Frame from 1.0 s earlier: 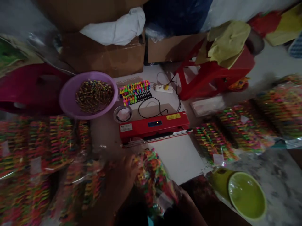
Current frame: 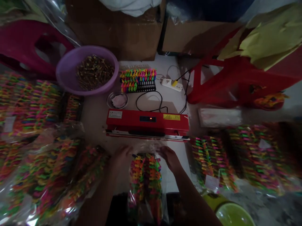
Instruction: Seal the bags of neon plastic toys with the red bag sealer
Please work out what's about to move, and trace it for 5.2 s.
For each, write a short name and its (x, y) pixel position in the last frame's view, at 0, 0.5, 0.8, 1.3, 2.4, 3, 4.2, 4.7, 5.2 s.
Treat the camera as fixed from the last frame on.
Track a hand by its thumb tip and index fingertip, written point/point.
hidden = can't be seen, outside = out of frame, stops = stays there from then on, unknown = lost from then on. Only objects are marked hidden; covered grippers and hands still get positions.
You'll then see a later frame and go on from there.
clear bag of neon plastic toys: (146, 182) (145, 182) (146, 178) (143, 167) (140, 164) (143, 163) (144, 165) (174, 171) (207, 177)
left hand: (125, 144)/(128, 147) (125, 143)/(125, 144) (131, 145)/(132, 145) (124, 135)/(125, 135) (127, 127)/(128, 124) (129, 122)/(128, 122) (127, 121)/(124, 115) unknown

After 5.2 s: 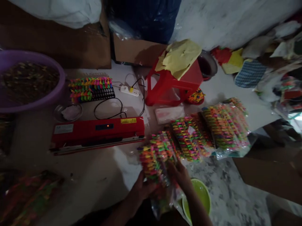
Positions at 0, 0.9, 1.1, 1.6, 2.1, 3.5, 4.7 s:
clear bag of neon plastic toys: (159, 166) (168, 160) (141, 181) (138, 173) (157, 158) (153, 156) (153, 156)
left hand: (154, 182)/(151, 167) (167, 175)/(162, 163) (143, 201)/(140, 189) (141, 177)/(136, 173) (159, 163)/(150, 158) outside outside

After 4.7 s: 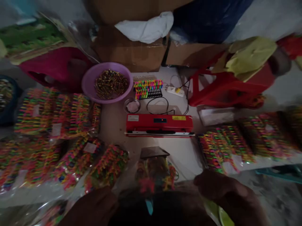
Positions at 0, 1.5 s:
clear bag of neon plastic toys: (155, 178) (174, 141)
left hand: (111, 202)/(110, 202) (143, 142)/(143, 138)
right hand: (210, 192)/(210, 197) (192, 139)/(192, 140)

